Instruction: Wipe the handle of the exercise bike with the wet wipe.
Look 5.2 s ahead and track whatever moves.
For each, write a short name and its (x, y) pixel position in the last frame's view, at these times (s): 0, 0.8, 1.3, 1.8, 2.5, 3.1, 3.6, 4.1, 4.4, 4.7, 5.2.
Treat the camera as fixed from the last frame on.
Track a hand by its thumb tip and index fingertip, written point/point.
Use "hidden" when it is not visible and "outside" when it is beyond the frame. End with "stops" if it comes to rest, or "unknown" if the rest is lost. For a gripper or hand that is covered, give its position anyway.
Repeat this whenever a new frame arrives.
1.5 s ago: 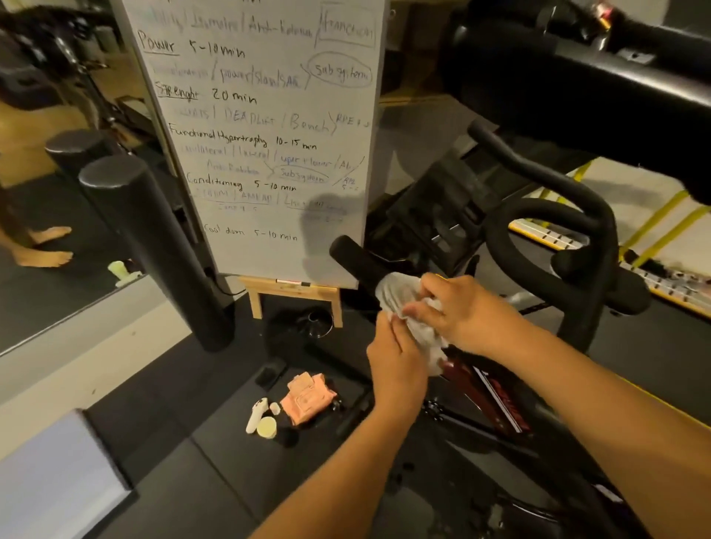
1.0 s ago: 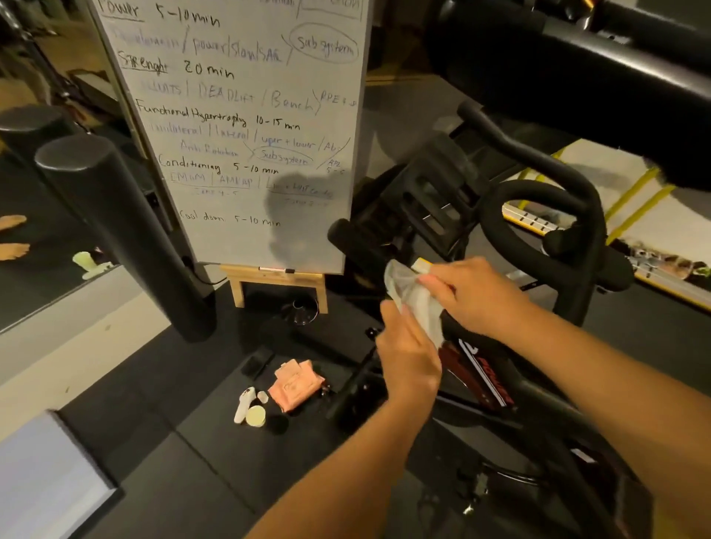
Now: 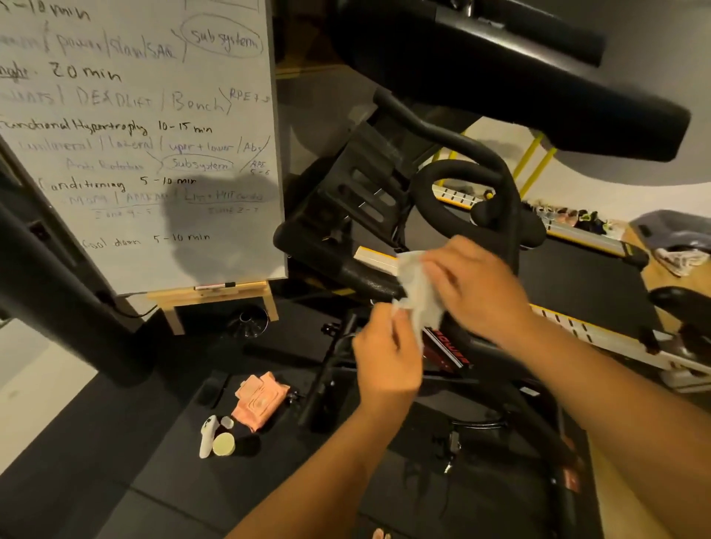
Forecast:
white wet wipe: (418, 291) (481, 267) (490, 264) (503, 245) (500, 271) (532, 203) (518, 206) (550, 213) (533, 214) (500, 202) (517, 209)
left hand: (400, 309)/(406, 329) (480, 278)/(468, 225) (489, 269)/(473, 218) (487, 259)/(478, 213) (475, 258)/(475, 215) (502, 229)/(497, 193) (527, 222)/(512, 190) (538, 213)/(537, 204) (511, 200)/(524, 200) (453, 182)/(465, 183) (498, 191)/(507, 203)
right hand: (425, 269)/(417, 263) (490, 276)/(489, 283) (507, 268)/(501, 272) (504, 256)/(512, 268) (506, 290)/(498, 285) (527, 215)/(521, 223) (524, 189)/(521, 193) (550, 200)/(551, 205) (536, 199)/(533, 187) (533, 177)/(521, 187) (533, 147)/(503, 160)

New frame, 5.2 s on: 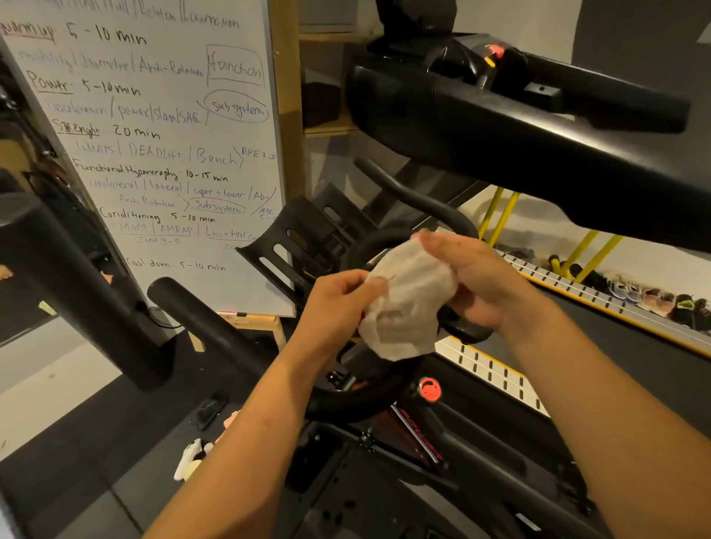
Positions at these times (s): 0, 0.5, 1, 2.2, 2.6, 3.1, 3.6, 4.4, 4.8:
white wet wipe: (405, 300) (396, 298) (387, 280) (352, 286) (332, 293) (351, 269) (367, 250) (404, 236) (469, 237)
left hand: (386, 277)/(393, 292) (349, 260)/(364, 273) (346, 248)/(357, 241) (337, 288)/(342, 280) (326, 292)/(325, 271) (335, 273)/(330, 236) (324, 281)/(305, 249) (390, 249)/(377, 213) (395, 252)/(386, 214)
right hand: (418, 234)/(405, 242) (422, 262)/(446, 244) (413, 265)/(412, 251) (356, 239)/(365, 226) (343, 285)/(342, 252) (352, 270)/(344, 265) (373, 228)/(371, 226) (393, 234)/(391, 226) (464, 244)/(460, 248)

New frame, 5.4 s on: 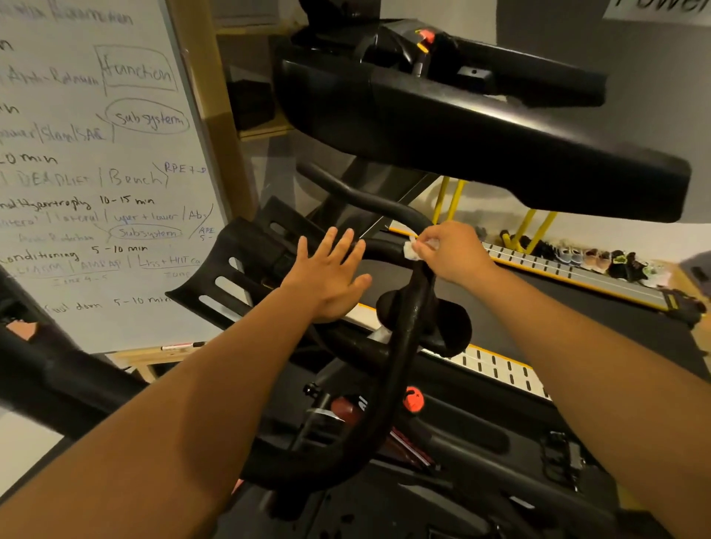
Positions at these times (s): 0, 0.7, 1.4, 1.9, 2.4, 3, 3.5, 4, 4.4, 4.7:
white wet wipe: (413, 249) (384, 303) (440, 300) (417, 242) (416, 255) (408, 214) (379, 211) (405, 220) (347, 198) (367, 209)
left hand: (368, 271)/(362, 236) (365, 272)/(361, 237) (381, 272)/(384, 233) (396, 234)/(397, 207) (400, 229)/(394, 197) (402, 235)/(411, 206) (387, 232)/(384, 201) (393, 232)/(387, 213) (389, 234)/(383, 232) (370, 221)/(358, 192)
right hand: (416, 241)/(416, 243) (378, 300)/(382, 304) (443, 300)/(447, 303) (424, 233)/(424, 241) (425, 254)/(420, 267) (414, 195)/(418, 199) (379, 213)/(381, 203) (406, 207)/(406, 198) (329, 171)/(332, 157) (377, 217)/(367, 202)

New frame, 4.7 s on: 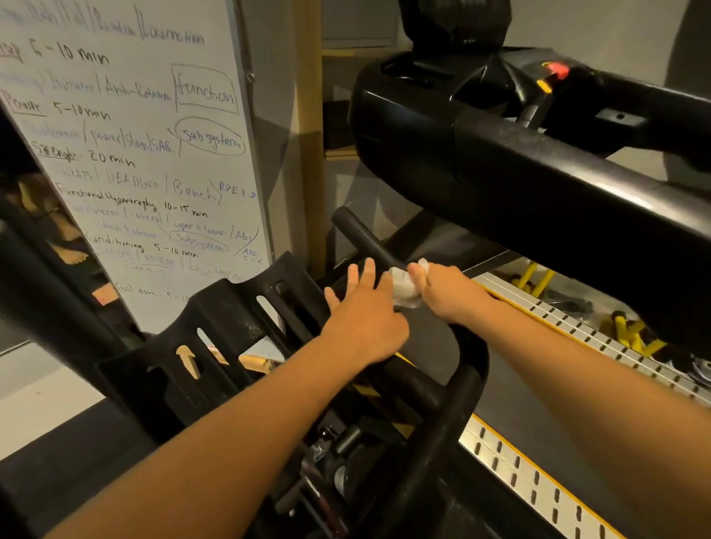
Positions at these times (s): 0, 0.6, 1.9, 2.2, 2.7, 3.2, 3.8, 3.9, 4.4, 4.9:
white wet wipe: (407, 286) (358, 225) (317, 214) (383, 283) (371, 214) (494, 332) (490, 268) (428, 228) (457, 338) (371, 414)
left hand: (393, 316)/(392, 269) (347, 298)/(341, 256) (345, 299)/(336, 255) (348, 296)/(338, 250) (347, 299)/(340, 253) (347, 298)/(338, 252) (421, 358)/(419, 316) (423, 352)/(411, 331) (418, 347)/(415, 327) (379, 300)/(413, 340)
right hand: (416, 300)/(410, 276) (344, 194)/(335, 222) (329, 236)/(323, 187) (397, 297)/(373, 278) (364, 219)/(357, 252) (491, 318)/(482, 332) (485, 266)/(480, 288) (426, 240)/(420, 222) (468, 358)/(443, 324) (365, 411)/(344, 389)

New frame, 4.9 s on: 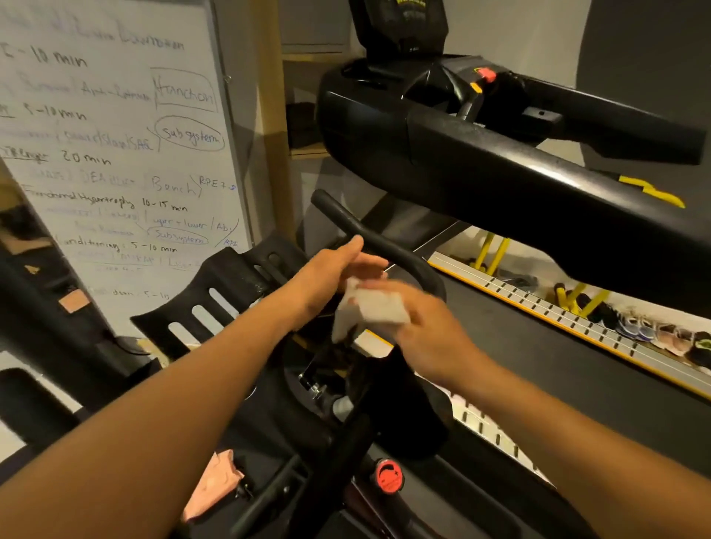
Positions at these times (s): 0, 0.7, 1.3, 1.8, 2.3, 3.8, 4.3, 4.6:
white wet wipe: (367, 310) (277, 282) (250, 277) (225, 289) (229, 288) (267, 266) (264, 254) (283, 292)
left hand: (363, 242)/(390, 271) (258, 271)/(262, 270) (226, 263)/(219, 260) (199, 276)/(199, 273) (218, 282)/(209, 275) (245, 236)/(246, 217) (248, 243)/(244, 202) (259, 260)/(240, 218)
right hand: (362, 310)/(347, 295) (272, 232)/(264, 230) (276, 247)/(274, 243) (207, 280)/(223, 244) (209, 292)/(233, 250) (266, 268)/(260, 264) (260, 249)/(258, 252) (311, 301)/(306, 305)

